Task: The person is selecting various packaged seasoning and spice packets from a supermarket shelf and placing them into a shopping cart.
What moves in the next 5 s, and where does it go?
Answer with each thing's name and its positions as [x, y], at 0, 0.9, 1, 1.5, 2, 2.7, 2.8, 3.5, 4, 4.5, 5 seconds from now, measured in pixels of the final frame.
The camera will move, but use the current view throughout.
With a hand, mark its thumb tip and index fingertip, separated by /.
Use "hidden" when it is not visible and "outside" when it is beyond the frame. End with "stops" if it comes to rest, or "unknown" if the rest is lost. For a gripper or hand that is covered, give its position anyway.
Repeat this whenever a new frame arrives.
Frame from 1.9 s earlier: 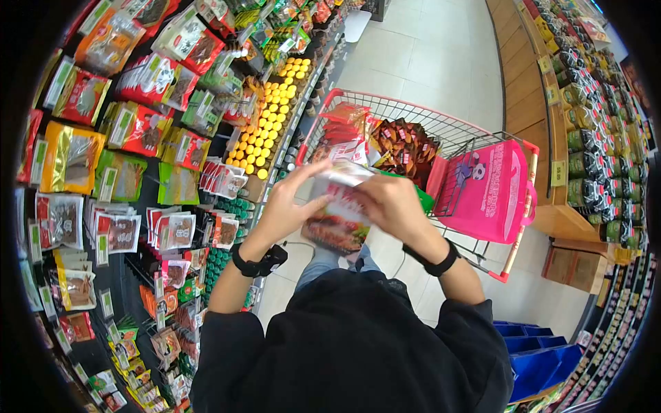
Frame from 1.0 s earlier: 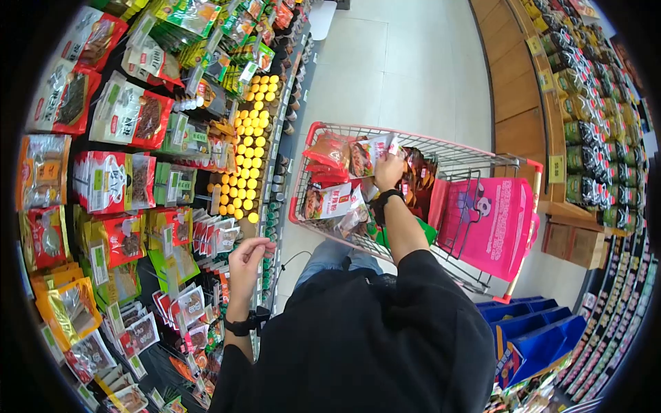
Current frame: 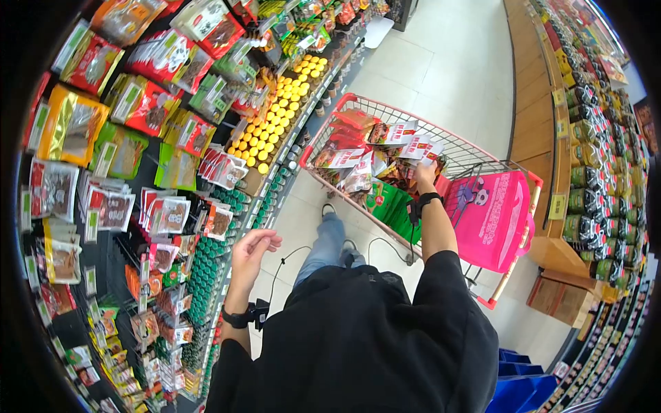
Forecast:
white and red seasoning packets: hidden hidden hidden hidden hidden [43, 287] [43, 287] [41, 261] stops
left hand: [268, 238]/[274, 233] [253, 269]/[259, 264] [257, 264]/[263, 259] [247, 279]/[252, 271] [196, 330]/[197, 323] [80, 334]/[76, 325] [71, 322]/[67, 313] [43, 259]/[42, 266] [42, 259]/[40, 262] [43, 261]/[40, 265] [42, 255]/[41, 250]
right hand: [418, 165]/[432, 160] [418, 167]/[423, 160] [411, 155]/[406, 150] unknown

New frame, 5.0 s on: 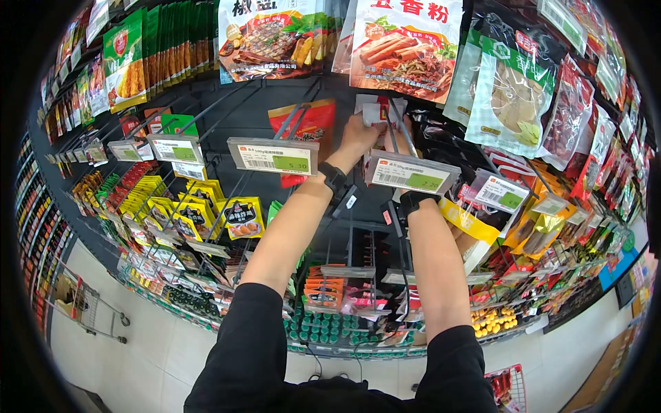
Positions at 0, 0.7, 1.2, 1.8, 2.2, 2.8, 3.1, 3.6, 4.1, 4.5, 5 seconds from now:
white and red seasoning packets: [379, 128] [378, 129] [380, 130] [377, 147] [372, 173] [378, 201] [381, 220] [373, 298] outside outside outside
left hand: [384, 129]/[378, 122] [386, 128]/[377, 116] [380, 120]/[373, 104] [381, 131]/[373, 119] [392, 137]/[377, 124] [380, 164]/[380, 141] [384, 180]/[383, 153] [370, 255]/[361, 231] outside outside outside
right hand: [384, 129]/[407, 116] [391, 140]/[412, 122] [382, 145]/[398, 123] [372, 152]/[381, 133] [382, 162]/[386, 149] [391, 198]/[407, 172] [396, 218]/[411, 185] [408, 295]/[411, 258] outside outside outside

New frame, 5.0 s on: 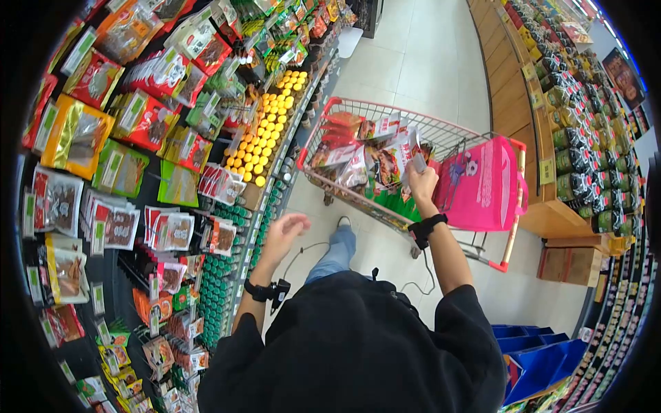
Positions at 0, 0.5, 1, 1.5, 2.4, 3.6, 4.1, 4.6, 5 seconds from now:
white and red seasoning packets: [398, 160] [379, 140] [377, 145] [389, 168] [386, 171] hidden hidden hidden hidden
black and yellow cinnamon stick bags: [64, 271] [64, 271] [64, 271] [64, 271] [64, 271] [64, 271] [64, 271] [64, 268] [66, 257]
left hand: [301, 225]/[305, 219] [288, 177]/[293, 176] [300, 171]/[306, 170] [288, 270]/[291, 265] [278, 250]/[283, 246] unknown
right hand: [410, 163]/[415, 170] [375, 144]/[379, 151] [373, 166]/[389, 160] [404, 165]/[407, 161] [386, 178]/[391, 172] [204, 193]/[214, 195] [66, 288]/[58, 277] [45, 267]/[34, 232] [43, 259]/[35, 222]

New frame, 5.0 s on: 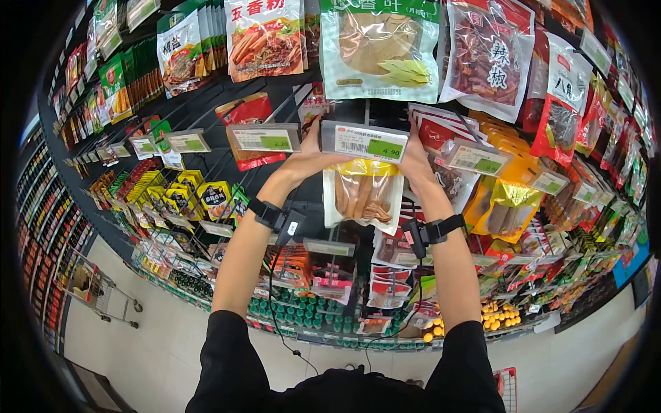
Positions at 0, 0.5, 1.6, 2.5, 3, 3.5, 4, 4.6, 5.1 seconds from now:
black and yellow cinnamon stick bags: [364, 178] [357, 182] [355, 186] [356, 237] [403, 371] outside outside outside outside
left hand: [346, 159]/[327, 124] [346, 155]/[334, 130] [341, 139]/[346, 134] [347, 191]/[353, 185] [414, 353]/[418, 339] [472, 409]/[476, 403] outside outside outside
right hand: [372, 141]/[403, 114] [375, 137]/[406, 113] [383, 139]/[380, 131] [379, 184]/[386, 190] [444, 351]/[449, 343] outside outside outside outside

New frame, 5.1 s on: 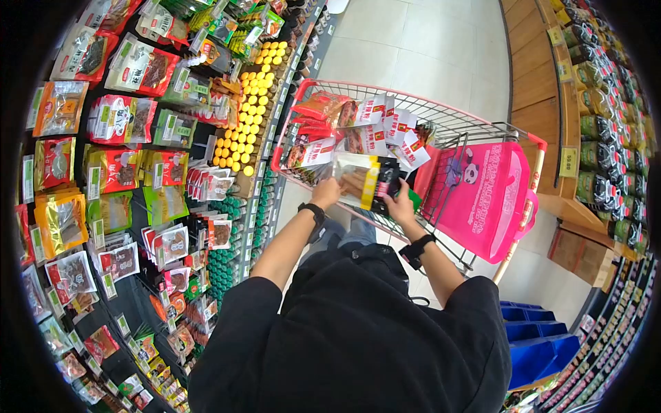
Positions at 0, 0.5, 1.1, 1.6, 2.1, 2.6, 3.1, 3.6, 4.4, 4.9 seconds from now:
left hand: [340, 190]/[332, 183] [335, 186]/[328, 176] [296, 205]/[296, 199] [148, 319]/[147, 310] [101, 341]/[97, 338] [78, 306]/[73, 305] [75, 302]/[67, 297] [74, 296]/[65, 292] [69, 324]/[69, 319] [75, 327]/[73, 323]
right hand: [384, 196]/[401, 180] [376, 199]/[394, 181] [370, 207]/[370, 187] [178, 305]/[171, 299] [92, 331]/[82, 326] [68, 295]/[59, 275] [71, 305]/[60, 293] [68, 306]/[59, 294] [64, 298]/[61, 279] [69, 306]/[66, 304]

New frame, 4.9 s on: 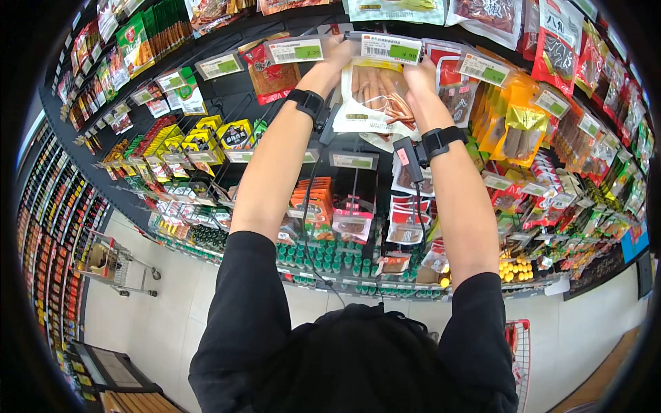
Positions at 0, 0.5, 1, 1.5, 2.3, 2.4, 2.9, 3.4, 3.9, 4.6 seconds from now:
black and yellow cinnamon stick bags: [376, 91] [381, 111] [435, 212] [530, 370] [526, 382] [525, 370] [519, 356] [504, 379] [501, 378] [509, 375]
left hand: [360, 43]/[364, 42] [358, 59]/[364, 52] [448, 140]/[437, 134] [563, 353]/[561, 348] [520, 351]/[520, 351] [506, 348]/[505, 348] [516, 345]/[527, 335] [503, 379]/[515, 366] [496, 379]/[509, 367] [518, 370]/[522, 359]
right hand: [400, 56]/[399, 48] [401, 66]/[404, 60] [484, 158]/[489, 149] [561, 371]/[564, 364] [535, 394]/[534, 394] [532, 383]/[532, 383] [519, 369]/[519, 376] [502, 395]/[508, 399] [502, 395]/[512, 390] [501, 378]/[514, 370]

